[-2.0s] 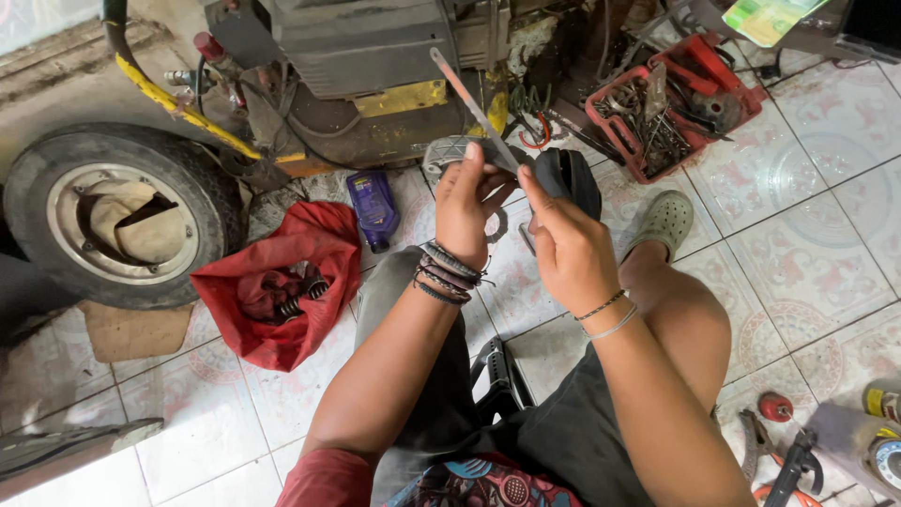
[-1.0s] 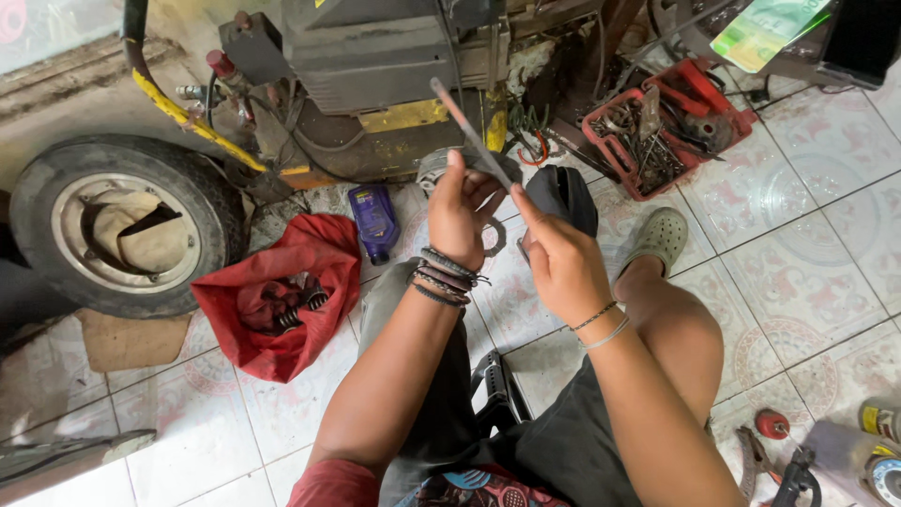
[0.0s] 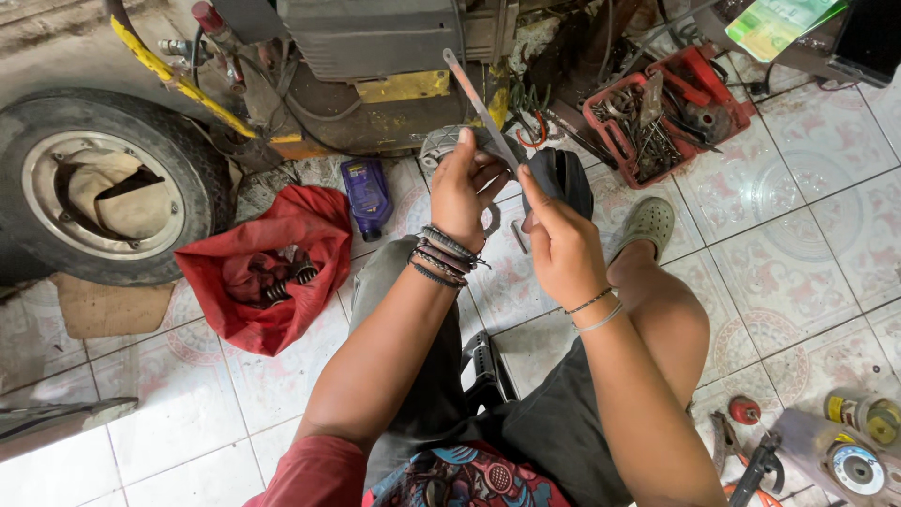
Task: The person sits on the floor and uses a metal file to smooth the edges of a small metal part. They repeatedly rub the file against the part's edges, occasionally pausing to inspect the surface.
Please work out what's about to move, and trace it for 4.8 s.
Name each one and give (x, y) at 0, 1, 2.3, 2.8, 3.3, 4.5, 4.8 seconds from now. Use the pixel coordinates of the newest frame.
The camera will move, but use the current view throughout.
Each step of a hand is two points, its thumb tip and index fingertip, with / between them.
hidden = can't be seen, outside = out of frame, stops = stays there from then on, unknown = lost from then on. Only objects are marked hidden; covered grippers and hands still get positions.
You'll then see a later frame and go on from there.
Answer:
thin orange and grey hacksaw blade: (487, 120) (489, 115) (497, 102) (495, 112) (506, 97) stops
left hand: (465, 132)/(479, 156) (475, 134)/(499, 151) (489, 144)/(501, 169) (478, 138)/(492, 164) (498, 145)/(506, 169) (501, 148)/(500, 174) (502, 153)/(506, 175)
right hand: (542, 215)/(519, 168) (546, 214)/(525, 168) (547, 206)/(529, 161) (545, 211)/(527, 167) (546, 203)/(533, 156) stops

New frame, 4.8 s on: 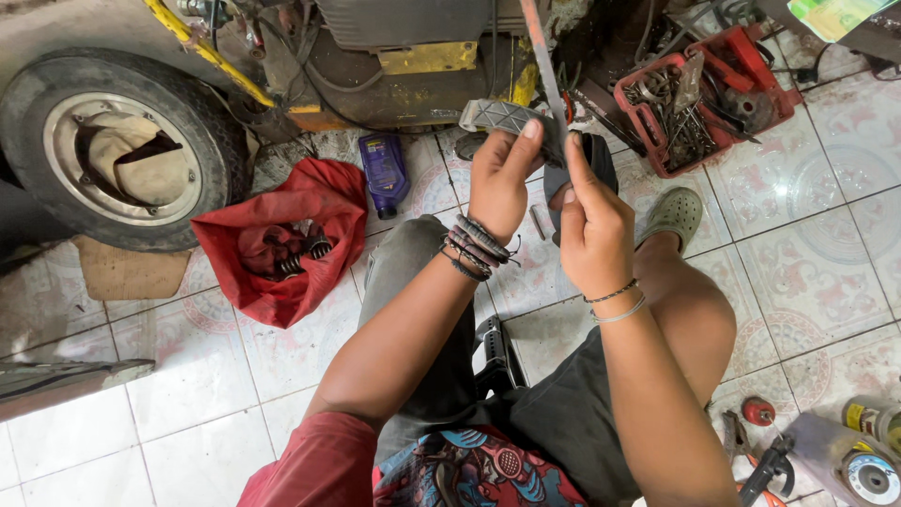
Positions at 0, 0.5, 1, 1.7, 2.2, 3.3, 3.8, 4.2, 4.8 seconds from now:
thin orange and grey hacksaw blade: (546, 72) (595, 84) (525, 87) (508, 106) (512, 92) (524, 76) (529, 72) (517, 86) (515, 78)
curved grey metal brake shoe: (515, 118) (508, 128) (501, 123) (493, 111) (496, 111) (508, 121) (513, 123) (497, 113) (497, 116)
left hand: (530, 131)/(532, 155) (500, 126)/(540, 115) (489, 115)/(528, 104) (481, 99)/(514, 107) (494, 110)/(509, 135) (515, 126)/(526, 146) (528, 128)/(511, 162) (504, 113)/(512, 141) (510, 114)/(507, 146)
right hand: (577, 185)/(572, 137) (598, 191)/(606, 146) (574, 198)/(560, 156) (567, 211)/(542, 164) (566, 204)/(545, 151) (566, 193)/(548, 137) (576, 198)/(558, 138) (566, 211)/(549, 153) (566, 203)/(548, 146)

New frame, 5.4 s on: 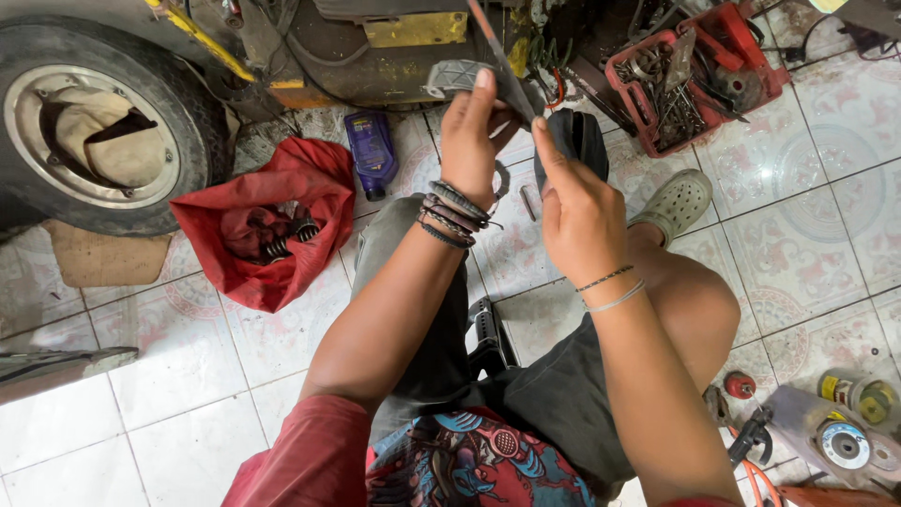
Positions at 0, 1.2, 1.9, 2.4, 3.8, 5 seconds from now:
thin orange and grey hacksaw blade: (501, 56) (505, 43) (505, 35) (509, 30) (511, 57) (578, 36)
curved grey metal brake shoe: (480, 79) (492, 90) (497, 91) (501, 95) (496, 91) (518, 94)
left hand: (487, 74)/(496, 114) (505, 87)/(507, 124) (509, 91)/(520, 118) (511, 95)/(522, 121) (510, 90)/(514, 122) (522, 90)/(549, 88)
right hand: (564, 182)/(542, 125) (564, 171)/(540, 108) (554, 162)/(530, 97) (556, 163)/(537, 102) (553, 177)/(533, 116) (593, 170)/(595, 116)

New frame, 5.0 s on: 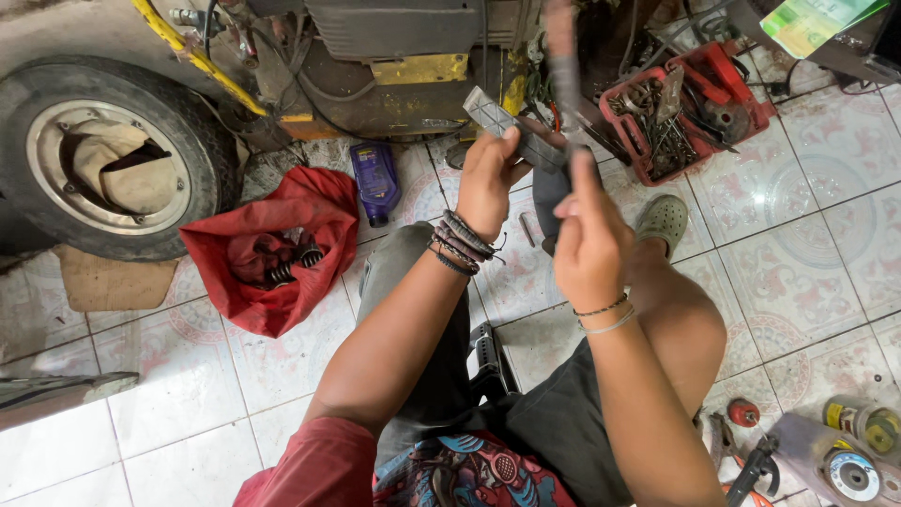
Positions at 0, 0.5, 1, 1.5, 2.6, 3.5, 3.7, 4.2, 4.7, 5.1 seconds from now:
thin orange and grey hacksaw blade: (567, 85) (512, 102) (509, 98) (526, 89) (517, 89) (506, 98) (497, 107) (504, 101) (514, 92) (516, 92)
curved grey metal brake shoe: (514, 132) (498, 124) (495, 121) (509, 133) (502, 128) (496, 128) (487, 122) (493, 125) stops
left hand: (518, 129)/(543, 127) (490, 118)/(516, 126) (494, 114)/(516, 134) (513, 141)/(526, 157) (505, 125)/(517, 151) (495, 127)/(507, 151) (478, 115)/(493, 141) (489, 119)/(503, 148) (502, 124)/(511, 156) (503, 122)/(510, 152)
right hand: (584, 203)/(585, 155) (558, 215)/(543, 169) (559, 214)/(539, 165) (560, 202)/(546, 148) (561, 204)/(542, 149) (551, 214)/(530, 152) (554, 224)/(528, 162) (555, 215)/(530, 156) (560, 209)/(538, 149) (561, 205)/(540, 147)

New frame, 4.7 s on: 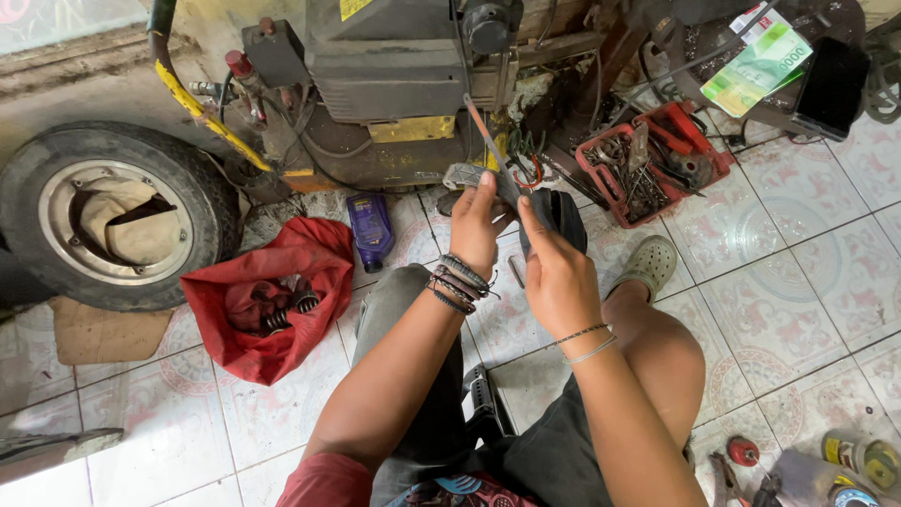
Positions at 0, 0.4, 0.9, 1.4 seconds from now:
left hand: (486, 176)/(495, 204) (487, 174)/(494, 200) (463, 166)/(477, 192) (471, 166)/(483, 192)

